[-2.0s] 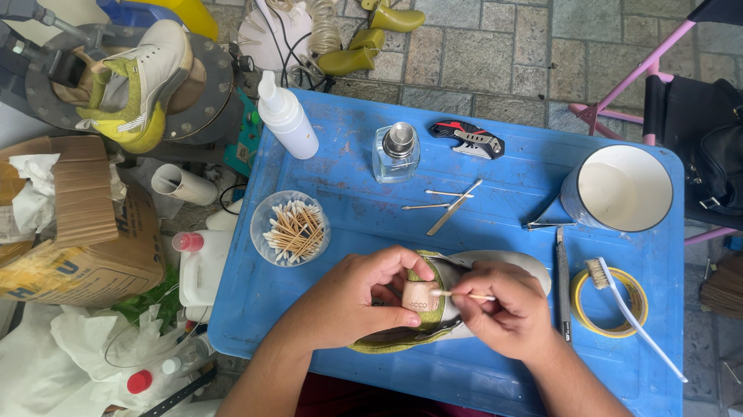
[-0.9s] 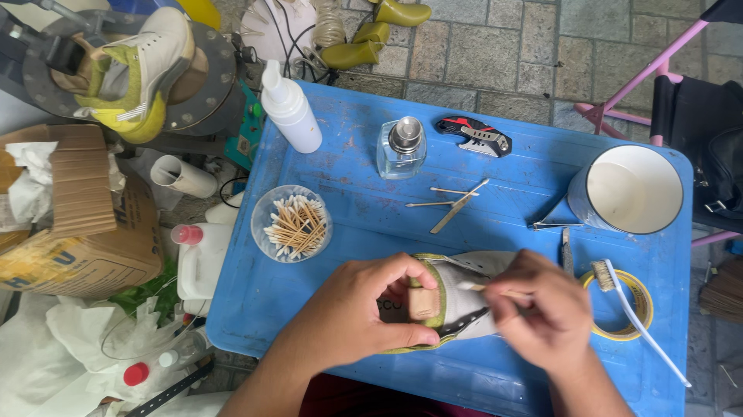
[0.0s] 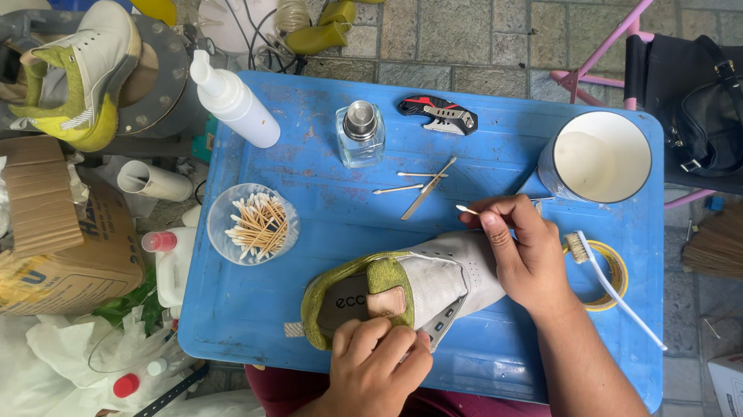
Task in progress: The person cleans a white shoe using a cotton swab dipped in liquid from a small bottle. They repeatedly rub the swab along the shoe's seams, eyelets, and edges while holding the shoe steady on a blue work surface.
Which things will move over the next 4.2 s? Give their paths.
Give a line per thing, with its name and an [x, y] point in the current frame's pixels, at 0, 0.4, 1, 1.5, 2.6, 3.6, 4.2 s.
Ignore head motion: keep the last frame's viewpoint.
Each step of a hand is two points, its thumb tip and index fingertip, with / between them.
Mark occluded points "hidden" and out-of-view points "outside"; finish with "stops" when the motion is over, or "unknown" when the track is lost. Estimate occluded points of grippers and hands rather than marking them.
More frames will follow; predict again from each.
white and green sneaker: [406, 290] [406, 292] [409, 269] [408, 265] [394, 264] [387, 274] [404, 265]
cotton swab: [471, 212] [465, 206] [535, 202] [518, 219] [504, 206] [374, 110] [522, 192]
left hand: [426, 345]/[422, 341] [426, 360]/[427, 339] [388, 292]/[375, 279] [371, 248]/[361, 247] [364, 235]/[354, 235] [379, 280]/[368, 262] [380, 276]/[365, 247]
right hand: [484, 212]/[483, 216] [480, 208]/[482, 215] [549, 209]/[539, 214] [532, 224]/[519, 225] [515, 211]/[511, 209] [369, 116]/[386, 112] [544, 201]/[546, 201]

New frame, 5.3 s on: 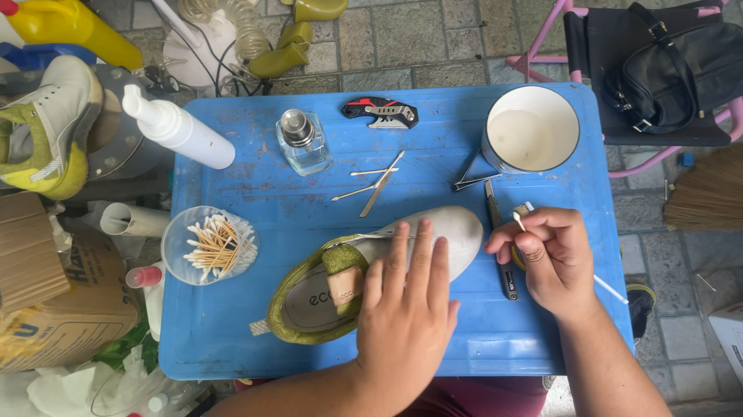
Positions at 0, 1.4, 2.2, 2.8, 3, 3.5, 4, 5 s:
cotton swab: [520, 224] [464, 286] [458, 282] stops
left hand: [452, 305]/[440, 244] [438, 282]/[431, 267] [440, 275]/[430, 272] stops
right hand: [522, 238]/[525, 221] [463, 291]/[475, 287] [458, 292]/[466, 287] stops

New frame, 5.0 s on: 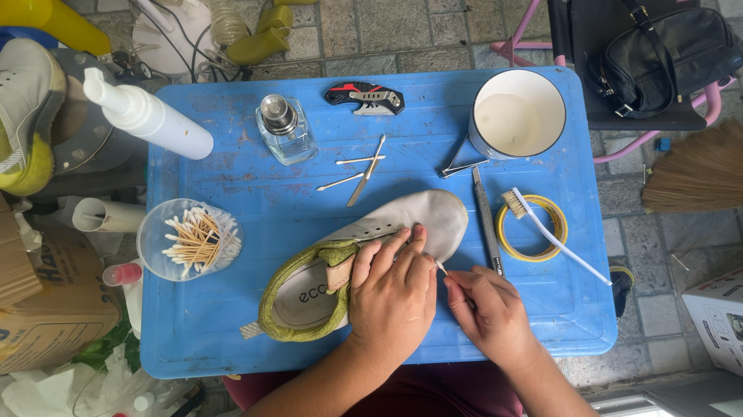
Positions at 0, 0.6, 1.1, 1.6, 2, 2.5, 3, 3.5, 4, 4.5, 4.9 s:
white and green sneaker: [358, 264] [359, 263] [381, 267] [371, 278] [376, 273] [374, 275] [377, 282] [382, 279] [377, 274] [372, 277] [371, 281]
cotton swab: [447, 272] [472, 274] [508, 258] [491, 244] [482, 249] [478, 241] [476, 242] [452, 224] [424, 252] [409, 297] [430, 270]
left hand: [432, 264]/[424, 264] [406, 295]/[383, 243] [366, 267]/[338, 243] [416, 347]/[393, 324] [377, 314]/[367, 303] [357, 282]/[364, 265] [373, 285]/[372, 270] [374, 291]/[389, 261] [376, 298]/[370, 278] [392, 315]/[354, 251] [363, 291]/[352, 249]
right hand: [448, 282]/[454, 274] [476, 273]/[476, 272] [510, 265]/[500, 265] [500, 243]/[486, 250] [489, 247]/[480, 253] [476, 252]/[480, 248] [472, 244]/[476, 237] [459, 226]/[458, 216] [429, 262]/[427, 250] [422, 296]/[423, 288] [432, 281]/[435, 276]

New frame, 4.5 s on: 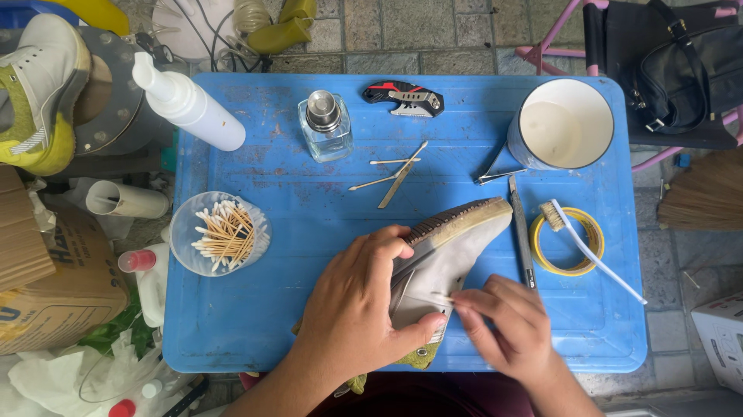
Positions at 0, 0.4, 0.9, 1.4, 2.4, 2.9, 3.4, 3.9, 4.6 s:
white and green sneaker: [420, 278] [421, 282] [417, 294] [417, 289] [455, 268] [431, 243] [437, 241] [413, 241] [412, 249]
cotton swab: [449, 300] [471, 273] [451, 318] [503, 289] [555, 277] [547, 277] [532, 276] [517, 267] [499, 260]
left hand: [437, 318]/[404, 250] [411, 292]/[401, 247] [361, 283]/[389, 261] [359, 316]/[373, 259] [425, 377]/[418, 357] [373, 282]/[390, 252] [376, 264]/[402, 230] [345, 275]/[356, 283] [395, 287]/[407, 245]
right hand: [463, 299]/[465, 291] [472, 284]/[477, 280] [460, 319]/[465, 311] [507, 299]/[514, 284] [554, 288]/[555, 273] [550, 291]/[535, 273] [537, 290]/[527, 278] [514, 276]/[519, 268] [498, 270]/[503, 265]

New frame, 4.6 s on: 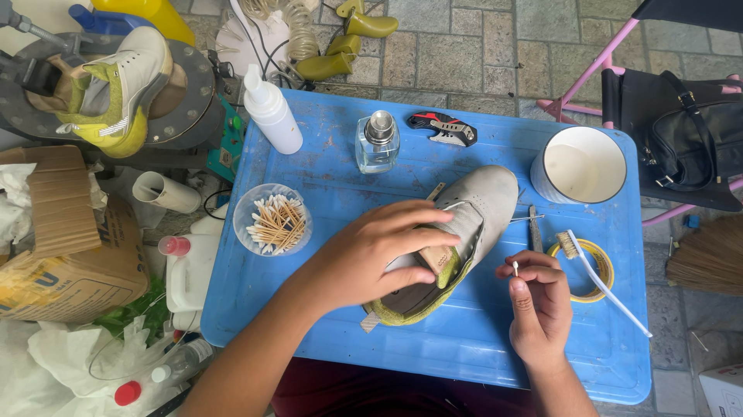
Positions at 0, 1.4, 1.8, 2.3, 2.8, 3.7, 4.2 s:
white and green sneaker: [447, 243] [490, 270] [433, 261] [430, 265] [425, 271] [420, 269] [428, 271]
cotton swab: [515, 271] [595, 250] [574, 266] [569, 266] [577, 256] [483, 197] [488, 201]
left hand: [427, 277]/[444, 240] [511, 259]/[476, 277] [458, 249]/[433, 275] [419, 240]/[424, 226] [416, 256]/[428, 236] [460, 308]/[458, 277] [445, 251]/[443, 227]
right hand: [514, 280]/[519, 275] [568, 283]/[581, 276] [529, 305]/[554, 288] [511, 295]/[547, 283] [522, 281]/[553, 274] [456, 228]/[487, 227] [460, 229]/[488, 231]

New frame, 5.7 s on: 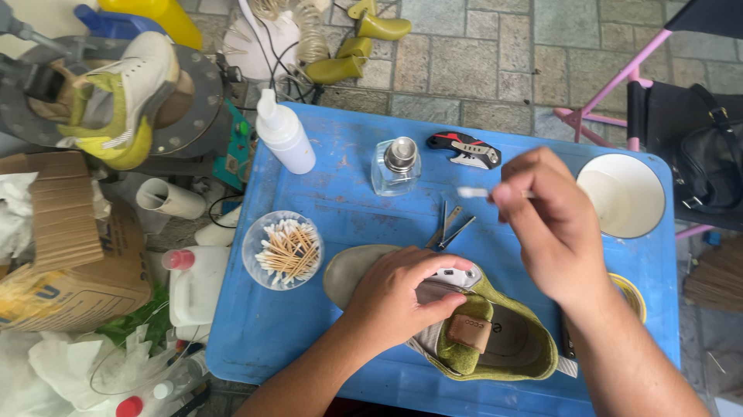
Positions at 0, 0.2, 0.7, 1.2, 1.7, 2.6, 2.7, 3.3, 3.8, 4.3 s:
white and green sneaker: [441, 313] [444, 313] [442, 314] [443, 313] [444, 312] [444, 313] [444, 313] [445, 314] [450, 315] [454, 321]
cotton swab: [488, 193] [508, 250] [487, 272] [482, 271] [478, 271] [479, 269] [479, 269] [506, 270] [551, 256] [561, 253]
left hand: [461, 301]/[467, 270] [462, 300]/[467, 269] [462, 301]/[464, 264] [460, 300]/[462, 262] [461, 300]/[461, 262] [461, 300]/[462, 262] [461, 301]/[463, 263] [460, 301]/[464, 269] [458, 301]/[466, 287] [466, 362]/[492, 322]
right hand: [501, 196]/[502, 208] [504, 253]/[510, 256] [482, 287]/[487, 273] [478, 291]/[488, 269] [471, 289]/[485, 270] [477, 286]/[492, 270] [478, 290]/[495, 273] [502, 278]/[517, 274] [571, 253]/[568, 261] [586, 250]/[573, 262]

